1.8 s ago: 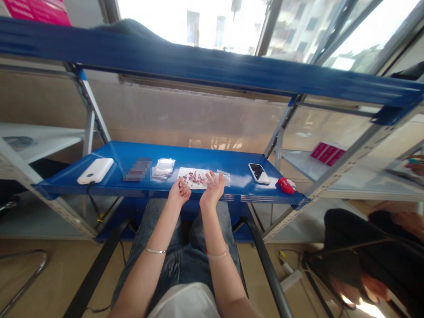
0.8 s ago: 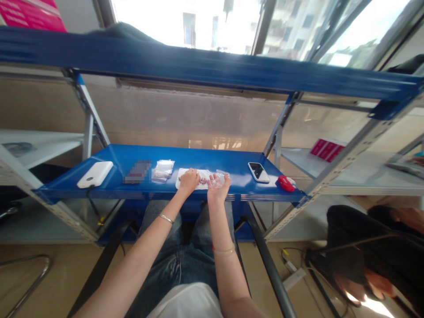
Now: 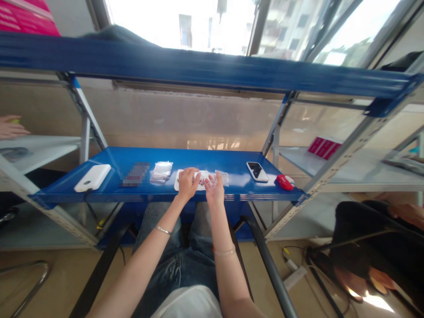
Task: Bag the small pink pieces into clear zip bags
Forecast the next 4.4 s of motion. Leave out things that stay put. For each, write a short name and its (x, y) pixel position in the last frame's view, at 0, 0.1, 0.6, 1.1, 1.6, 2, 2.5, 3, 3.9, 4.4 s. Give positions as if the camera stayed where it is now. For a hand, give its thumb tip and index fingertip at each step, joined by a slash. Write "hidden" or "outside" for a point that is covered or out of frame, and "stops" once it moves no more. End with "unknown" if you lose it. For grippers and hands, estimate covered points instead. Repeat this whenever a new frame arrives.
clear zip bag: (209, 179) (208, 180) (201, 176) (199, 174) (199, 177) (193, 187) (186, 185) (186, 179) (192, 181) (192, 181)
left hand: (199, 174)/(200, 172) (207, 181)/(206, 175) (190, 176)/(195, 175) (201, 188)/(199, 183) (196, 186)/(195, 187) (189, 178)/(190, 179) (180, 174)/(180, 174) (180, 173)/(180, 173) (185, 179)/(184, 180) (186, 179)/(186, 179)
right hand: (217, 172)/(214, 174) (216, 171)/(213, 173) (207, 170)/(205, 171) (210, 170)/(207, 171) (211, 170)/(208, 173) (202, 175)/(200, 179) (195, 181)/(193, 182) (195, 186)/(194, 186) (200, 181)/(200, 183) (201, 180)/(200, 182)

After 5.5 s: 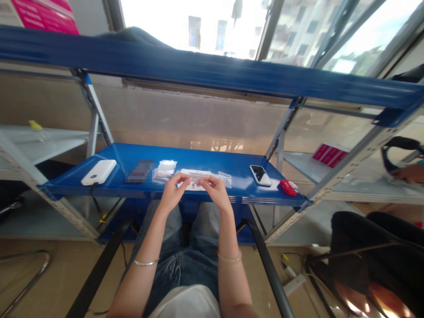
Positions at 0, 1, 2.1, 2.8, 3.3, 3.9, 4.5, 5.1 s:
clear zip bag: (194, 180) (196, 181) (192, 179) (192, 179) (189, 179) (187, 178) (185, 177) (163, 166)
left hand: (192, 179)/(191, 180) (195, 180)/(195, 182) (192, 177)/(194, 178) (191, 177)/(192, 179) (189, 176)/(190, 178) (184, 173)/(185, 175) (178, 174)/(178, 181) (159, 167)/(159, 165)
right hand: (199, 180)/(199, 181) (198, 181)/(198, 182) (196, 181)/(194, 179) (197, 180)/(195, 179) (195, 180)/(192, 178) (195, 180)/(191, 178) (195, 176)/(192, 177) (172, 170)/(171, 165)

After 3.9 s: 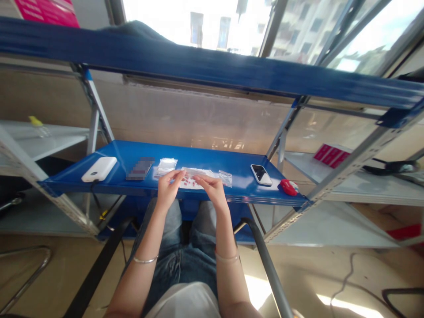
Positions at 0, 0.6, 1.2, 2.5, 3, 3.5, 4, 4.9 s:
clear zip bag: (189, 176) (186, 175) (164, 164) (168, 166) stops
clear zip bag: (226, 178) (226, 178) (226, 178) (225, 178) (225, 177) (225, 176) (198, 170) (195, 180)
left hand: (185, 172)/(186, 173) (180, 172)/(179, 179) (160, 165)/(160, 163) (167, 177)/(171, 175) (166, 175)/(168, 171) (179, 174)/(181, 168) (192, 169)/(193, 166) (189, 177)/(192, 178)
right hand: (196, 178)/(192, 177) (196, 175)/(193, 175) (173, 168)/(172, 163) (225, 183)/(226, 178) (223, 182)/(225, 181) (228, 180)/(225, 179) (205, 178)/(204, 177) (200, 173)/(197, 183)

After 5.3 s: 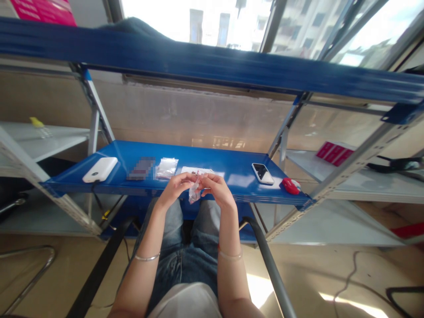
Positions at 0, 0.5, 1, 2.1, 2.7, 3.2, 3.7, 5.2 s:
clear zip bag: (195, 190) (195, 190) (196, 190) (196, 188) (193, 184) (191, 180) (187, 179) (195, 178)
left hand: (194, 182)/(196, 182) (197, 180)/(195, 189) (199, 180)/(198, 191) (194, 184)/(196, 187) (191, 178)/(192, 182) (190, 177)/(192, 180) (185, 174)/(183, 171) (190, 181)/(198, 178)
right hand: (200, 177)/(199, 183) (197, 177)/(195, 186) (197, 179)/(197, 188) (197, 180)/(196, 188) (191, 179)/(193, 184) (192, 177)/(195, 185) (190, 178)/(192, 185) (197, 170)/(192, 174)

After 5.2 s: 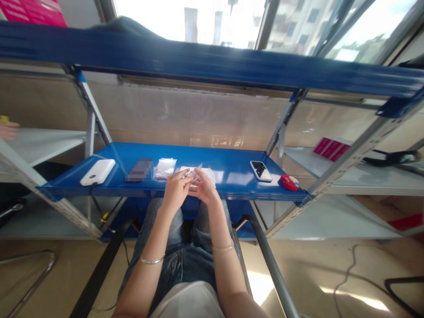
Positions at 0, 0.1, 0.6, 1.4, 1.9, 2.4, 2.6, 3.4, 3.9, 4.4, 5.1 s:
clear zip bag: (193, 178) (195, 177) (202, 177) (192, 175) (217, 172) (230, 176) (229, 175) (216, 176) (202, 184) (191, 177) (207, 170)
left hand: (189, 181)/(196, 178) (187, 182)/(197, 180) (184, 178)/(192, 173) (186, 178)/(193, 171) (177, 181)/(183, 175) (178, 162)/(186, 161) (181, 160)/(188, 162) (184, 157)/(189, 163) (195, 171)/(194, 172) (184, 167)/(183, 167) (198, 181)/(196, 183)
right hand: (195, 170)/(191, 173) (194, 170)/(190, 174) (201, 170)/(199, 172) (177, 180)/(202, 166) (206, 166)/(229, 170) (225, 167)/(237, 173) (223, 167)/(235, 171) (213, 170)/(211, 170) (195, 178)/(192, 179) (192, 176)/(189, 177) (206, 169)/(202, 169)

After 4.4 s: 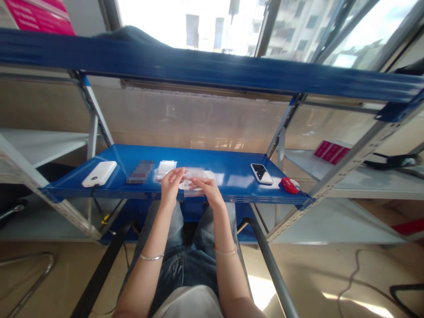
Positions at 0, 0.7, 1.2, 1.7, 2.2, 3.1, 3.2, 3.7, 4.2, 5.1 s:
clear zip bag: (191, 179) (208, 172) (195, 164) (193, 167) (195, 167) (194, 180) (192, 180) (189, 181) (189, 179) (186, 173)
left hand: (185, 169)/(184, 170) (198, 183)/(197, 185) (188, 177)/(187, 179) (189, 179)/(188, 179) (190, 180)/(189, 180) (192, 180)/(191, 181) (191, 180)/(190, 180) (189, 180)/(188, 182) (186, 180)/(184, 184) (184, 181)/(181, 183)
right hand: (193, 178)/(189, 179) (206, 172)/(203, 171) (201, 177)/(200, 181) (200, 178)/(200, 181) (197, 179)/(198, 181) (195, 180)/(195, 182) (194, 179)/(194, 181) (191, 181)/(191, 181) (193, 180)/(193, 183) (190, 182)/(189, 183)

